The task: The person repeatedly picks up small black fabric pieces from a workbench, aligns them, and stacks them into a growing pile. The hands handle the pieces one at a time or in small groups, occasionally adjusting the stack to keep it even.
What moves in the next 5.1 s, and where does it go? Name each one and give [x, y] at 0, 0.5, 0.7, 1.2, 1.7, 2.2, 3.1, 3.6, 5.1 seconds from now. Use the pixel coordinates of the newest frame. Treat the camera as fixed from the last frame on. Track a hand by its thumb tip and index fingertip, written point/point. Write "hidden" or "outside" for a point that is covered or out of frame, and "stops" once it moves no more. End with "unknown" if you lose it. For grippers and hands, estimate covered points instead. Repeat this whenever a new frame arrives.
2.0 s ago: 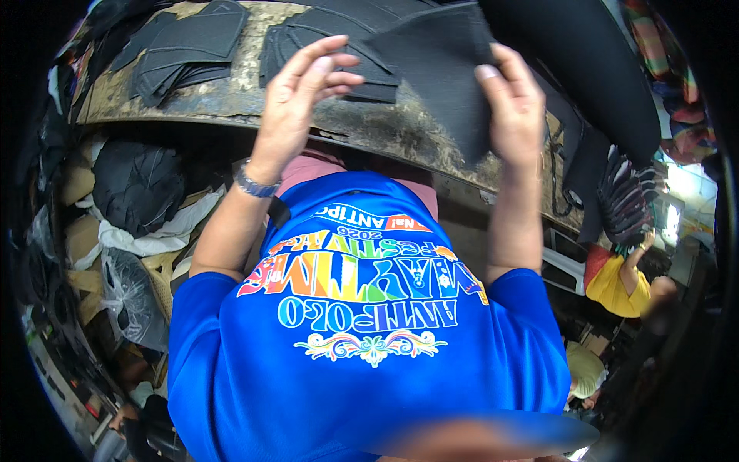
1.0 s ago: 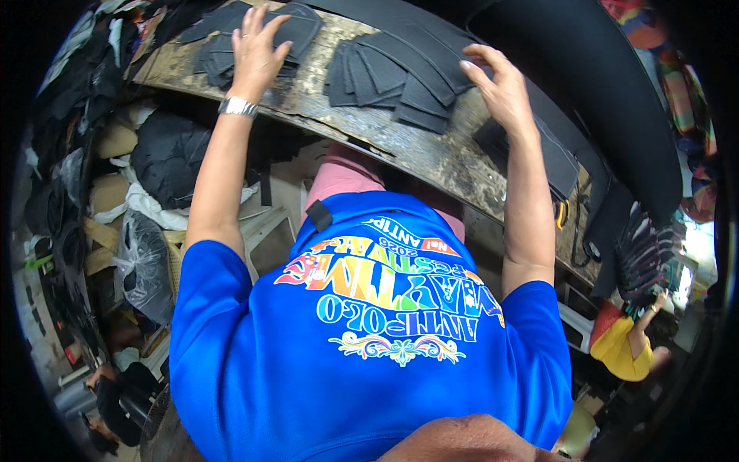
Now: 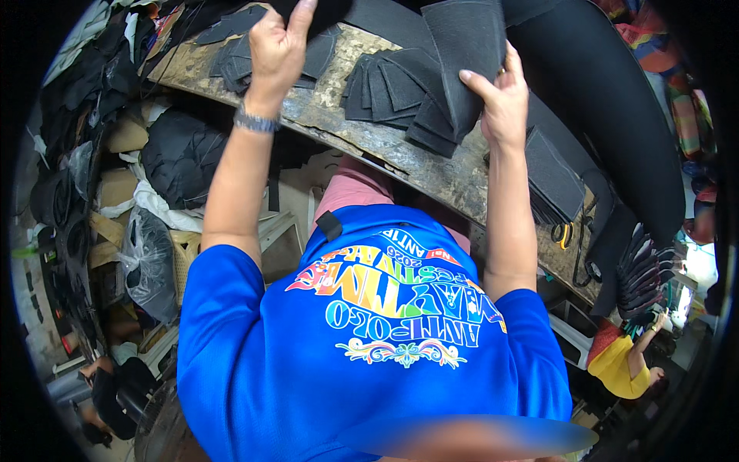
black fabric piece: [466, 55] [440, 125] [446, 121] [442, 129] [435, 131] [442, 136] [549, 169] stops
black fabric piece: [321, 12] [436, 65] [446, 67] hidden hidden hidden hidden hidden hidden
black fabric piece: hidden hidden hidden hidden hidden hidden [442, 86] [432, 78] [441, 140]
black fabric piece: hidden [292, 50] [292, 50] [292, 50] [292, 50] [292, 50] [292, 50] [297, 50] [413, 85]
left hand: [309, 9]/outside [412, 98]/[434, 88] [417, 106]/[438, 94] [426, 110]/[445, 103] [429, 115]/[441, 104] [427, 109]/[441, 116] [344, 99]/[349, 85] [301, 75]/[316, 35] [429, 116]/[448, 109]
right hand: [464, 71]/[489, 34] [458, 122]/[458, 118] [463, 123]/[460, 115] [455, 124]/[455, 128] [451, 126]/[453, 134] [465, 138]/[465, 128] [541, 127]/[549, 115] [433, 79]/[444, 55] [458, 137]/[467, 129]

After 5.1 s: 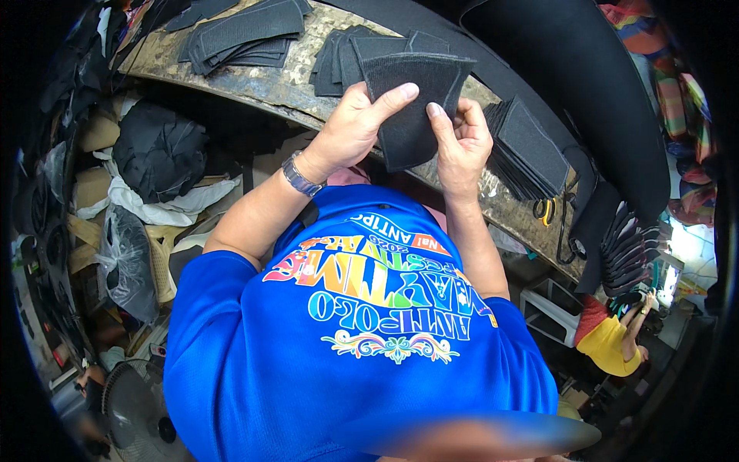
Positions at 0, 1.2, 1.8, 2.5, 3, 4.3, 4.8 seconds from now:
black fabric piece: [413, 106] [537, 134] [537, 134] [537, 134] [537, 134] [537, 134] hidden
black fabric piece: hidden [422, 73] [422, 73] [424, 54] [423, 48] [418, 91] [540, 141]
black fabric piece: [248, 27] [248, 27] [248, 27] [249, 24] [287, 1] hidden hidden
left hand: [400, 84]/[422, 78] [476, 252]/[513, 254] [583, 381]/[607, 368] [286, 35]/[282, 9] outside [384, 72]/[401, 66] [387, 98]/[401, 89]
right hand: [433, 107]/[442, 99] [543, 126]/[555, 105] [406, 91]/[394, 80] [412, 80]/[401, 60] [446, 69]/[453, 59] [434, 97]/[445, 82] [552, 126]/[549, 119]

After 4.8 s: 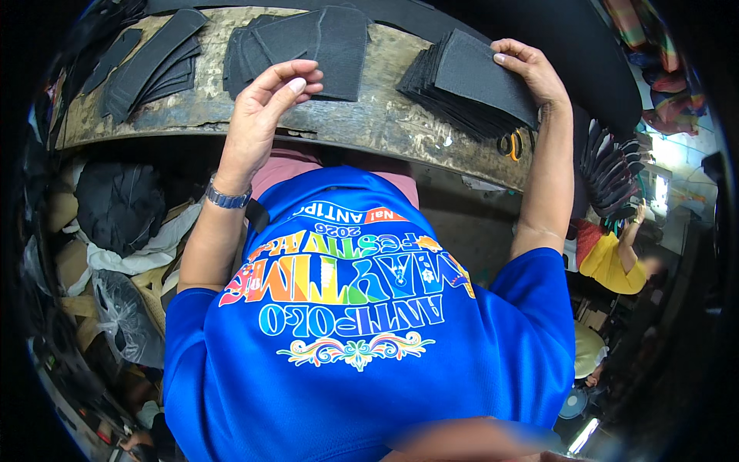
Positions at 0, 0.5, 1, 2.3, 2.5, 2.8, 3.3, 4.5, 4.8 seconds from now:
black fabric piece: [341, 52] [341, 52] [342, 52] [323, 75] [319, 77] [380, 61] [475, 75] [488, 81] [488, 81]
black fabric piece: [152, 60] [152, 60] [165, 56] [294, 10] [296, 12] hidden hidden hidden hidden
black fabric piece: hidden hidden hidden hidden hidden hidden [327, 32] [318, 26] [313, 38]
black fabric piece: hidden hidden hidden [161, 62] [161, 62] [161, 62] [161, 62] [182, 55] [186, 45]
left hand: [297, 82]/[312, 67] [166, 44]/[155, 29] [206, 59]/[198, 39] [277, 57]/[312, 39] [301, 63]/[314, 44] [322, 84]/[336, 67] [195, 66]/[191, 45] [219, 54]/[206, 35] [218, 45]/[206, 32]
right hand: [495, 58]/[490, 51] [354, 59]/[334, 40] [335, 64]/[316, 48] [358, 52]/[371, 46] [352, 54]/[375, 35] [424, 53]/[423, 39] [484, 55]/[487, 46] [314, 26]/[302, 5] [324, 21]/[315, 13]

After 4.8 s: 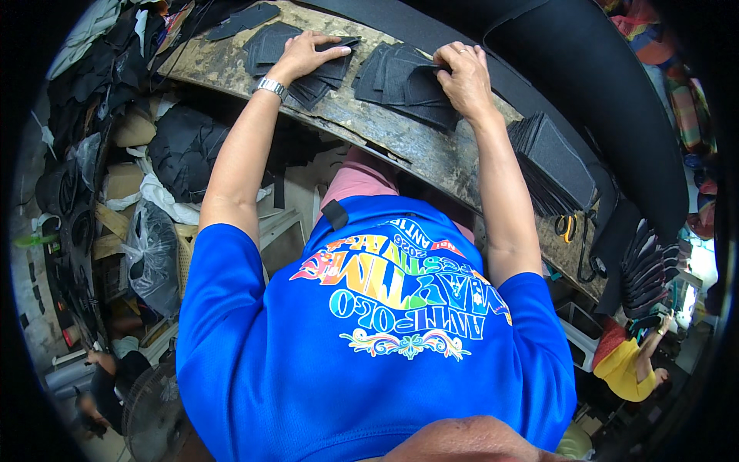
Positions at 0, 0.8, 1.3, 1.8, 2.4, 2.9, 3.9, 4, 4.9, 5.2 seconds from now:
black fabric piece: [430, 81] [428, 126] [443, 112] [441, 114] [439, 116] [574, 150] [562, 157] stops
black fabric piece: [335, 43] [375, 13] [465, 67] hidden hidden hidden hidden hidden hidden hidden
black fabric piece: hidden hidden hidden hidden hidden [446, 83] [416, 83] [414, 81] [423, 102] [435, 108]
black fabric piece: hidden hidden [309, 50] [309, 50] [309, 50] [309, 50] [320, 50] [324, 51] [414, 55] hidden
left hand: [346, 55]/[336, 39] [357, 18]/[351, 22] [414, 84]/[441, 77] [421, 84]/[443, 78] [435, 92]/[444, 84] [418, 101]/[432, 97] [327, 68]/[325, 39] [327, 64]/[326, 39] [406, 94]/[421, 80] [396, 76]/[432, 78]
right hand: [443, 70]/[438, 60] [450, 117]/[454, 100] [481, 96]/[489, 104] [471, 94]/[482, 98] [471, 92]/[485, 87] [604, 142]/[598, 126] [416, 84]/[412, 57] [418, 88]/[420, 55] [441, 90]/[438, 88] [451, 97]/[452, 102]

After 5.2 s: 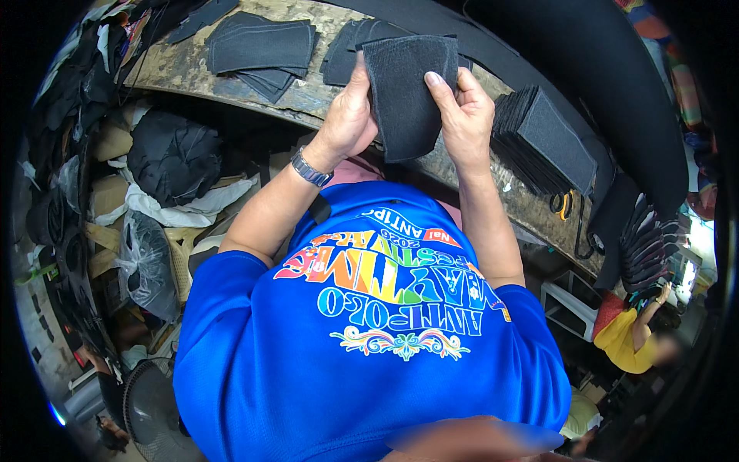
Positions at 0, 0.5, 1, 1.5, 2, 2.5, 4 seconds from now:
black fabric piece: [408, 92] [401, 88] [568, 137] [554, 135] stops
black fabric piece: hidden hidden [420, 50] [420, 50] [402, 42] [409, 49] [400, 109]
black fabric piece: [262, 49] [262, 49] [262, 49] [262, 49] [271, 46] [275, 33] [402, 49]
left hand: [363, 59]/[406, 56] [380, 66]/[392, 55] [429, 128]/[440, 114] [330, 80]/[335, 61] [293, 68]/[292, 30] [286, 42]/[286, 27] [370, 84]/[393, 74]
right hand: [429, 76]/[430, 81] [430, 79]/[435, 68] [583, 114]/[577, 103] [570, 104]/[577, 87] [400, 44]/[408, 27] [400, 49]/[405, 36] [419, 95]/[427, 86]

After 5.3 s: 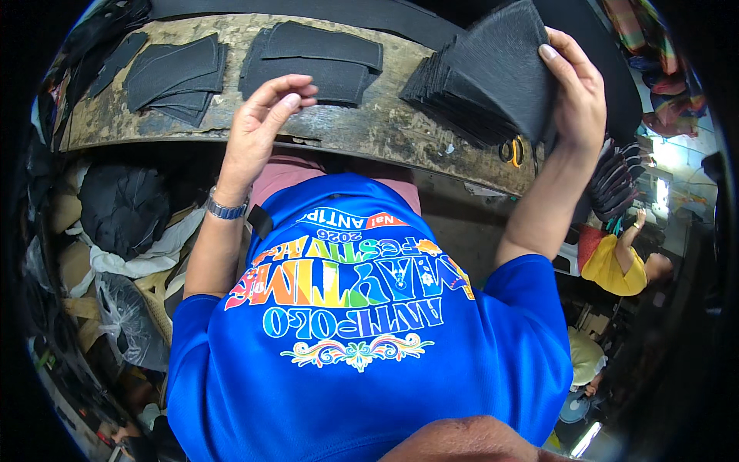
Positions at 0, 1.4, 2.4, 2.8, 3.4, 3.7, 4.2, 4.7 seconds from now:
stack of black fabric pieces: [456, 102] [456, 102] [456, 102] [456, 102] [456, 102] [456, 102] [456, 102] [476, 95]
black fabric piece: [508, 67] [494, 84] [494, 84] [494, 84] hidden hidden hidden hidden
black fabric piece: [323, 44] [304, 32] [325, 84] [316, 85] [503, 77] [483, 73] [483, 75] [470, 68]
black fabric piece: [173, 67] [178, 62] [303, 33] hidden hidden hidden hidden hidden
left hand: [293, 95]/[308, 79] [196, 58]/[197, 40] [271, 71]/[304, 51] [293, 72]/[309, 61] [349, 100]/[363, 91] [392, 86]/[401, 78] [422, 32]/[413, 46] [430, 13]/[450, 54]
right hand: [547, 48]/[535, 27] [323, 36]/[323, 14] [338, 68]/[343, 78] [331, 71]/[343, 61] [513, 59]/[505, 52] [492, 59]/[497, 38] [544, 128]/[522, 113] [513, 133]/[504, 113]

